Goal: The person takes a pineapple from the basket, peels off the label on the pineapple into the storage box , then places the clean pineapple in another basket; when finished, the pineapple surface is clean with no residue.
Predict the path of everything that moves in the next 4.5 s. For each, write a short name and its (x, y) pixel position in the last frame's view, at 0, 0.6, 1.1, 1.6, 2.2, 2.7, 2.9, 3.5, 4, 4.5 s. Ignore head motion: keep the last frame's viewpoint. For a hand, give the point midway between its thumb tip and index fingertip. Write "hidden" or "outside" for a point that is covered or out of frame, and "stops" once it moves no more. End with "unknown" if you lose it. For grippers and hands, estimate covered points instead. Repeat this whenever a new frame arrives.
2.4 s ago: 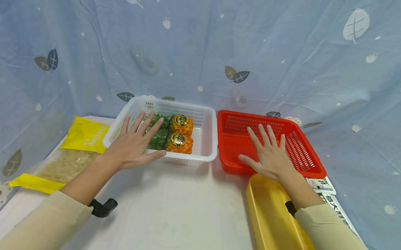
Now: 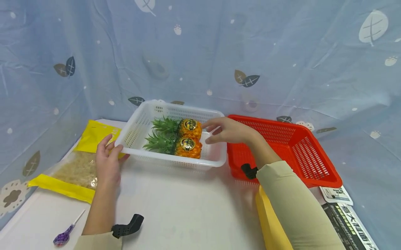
small pineapple with green crown: (182, 147) (182, 147) (182, 147) (182, 147) (181, 148) (180, 147) (180, 148) (180, 145) (183, 141) (182, 138)
round black and gold sticker label: (187, 144) (187, 144) (187, 144) (187, 144) (187, 144) (186, 144) (186, 144) (186, 138) (191, 132) (192, 127)
right hand: (204, 136) (188, 138) (187, 145) (186, 146) (186, 148) (186, 148) (186, 149) (186, 145) (190, 139) (190, 135)

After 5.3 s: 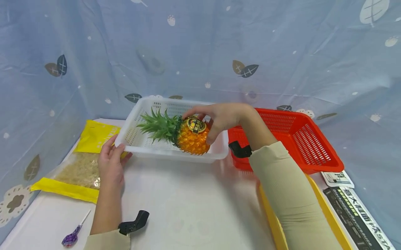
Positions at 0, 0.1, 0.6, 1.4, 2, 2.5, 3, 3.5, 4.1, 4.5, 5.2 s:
small pineapple with green crown: (186, 135) (188, 138) (195, 159) (200, 189) (203, 193) stops
round black and gold sticker label: (196, 125) (198, 128) (207, 149) (212, 181) (214, 186) stops
left hand: (119, 137) (119, 137) (119, 138) (119, 138) (119, 138) (116, 138) (153, 139) (201, 179) (207, 190) stops
right hand: (195, 132) (196, 135) (206, 154) (211, 188) (214, 191) (215, 189) (216, 187) (216, 187) (216, 183) stops

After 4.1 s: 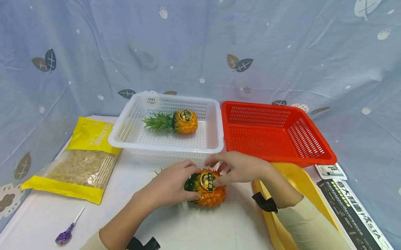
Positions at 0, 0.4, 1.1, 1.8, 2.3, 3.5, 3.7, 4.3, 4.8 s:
round black and gold sticker label: (209, 181) (208, 181) (208, 182) (224, 179) (258, 182) (271, 192) stops
right hand: (211, 178) (211, 178) (212, 176) (227, 171) (263, 175) (271, 188) (269, 186) (270, 189) (274, 189)

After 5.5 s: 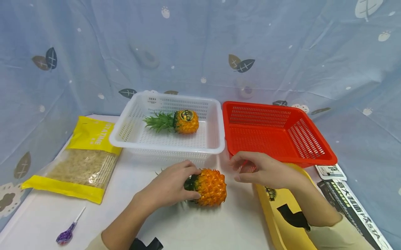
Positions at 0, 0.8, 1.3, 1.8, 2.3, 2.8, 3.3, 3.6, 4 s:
small pineapple with green crown: (202, 187) (202, 187) (202, 187) (205, 185) (214, 182) (239, 165) (259, 144) (268, 133) (274, 123)
left hand: (202, 185) (201, 186) (202, 185) (202, 181) (172, 150) (133, 134) (112, 130) (105, 132) (111, 135)
right hand: (234, 175) (207, 182) (207, 185) (210, 184) (222, 180) (251, 163) (273, 141) (281, 130) (287, 119)

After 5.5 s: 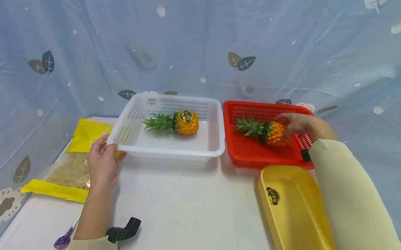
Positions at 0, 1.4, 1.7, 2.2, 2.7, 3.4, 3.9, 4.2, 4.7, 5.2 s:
right hand: (281, 130) (284, 124) (282, 119) (270, 111) (255, 106) (225, 103) (202, 102) (191, 101) (185, 105) (187, 118)

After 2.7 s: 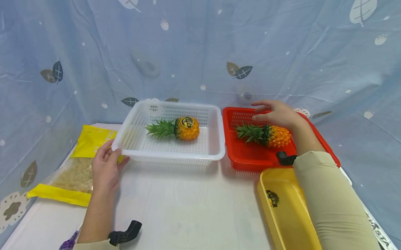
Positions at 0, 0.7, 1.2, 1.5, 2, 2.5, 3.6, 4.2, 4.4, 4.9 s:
right hand: (253, 111) (224, 109) (202, 108) (192, 107) (186, 111) (188, 123) (188, 127) (189, 127) (189, 126) (190, 122)

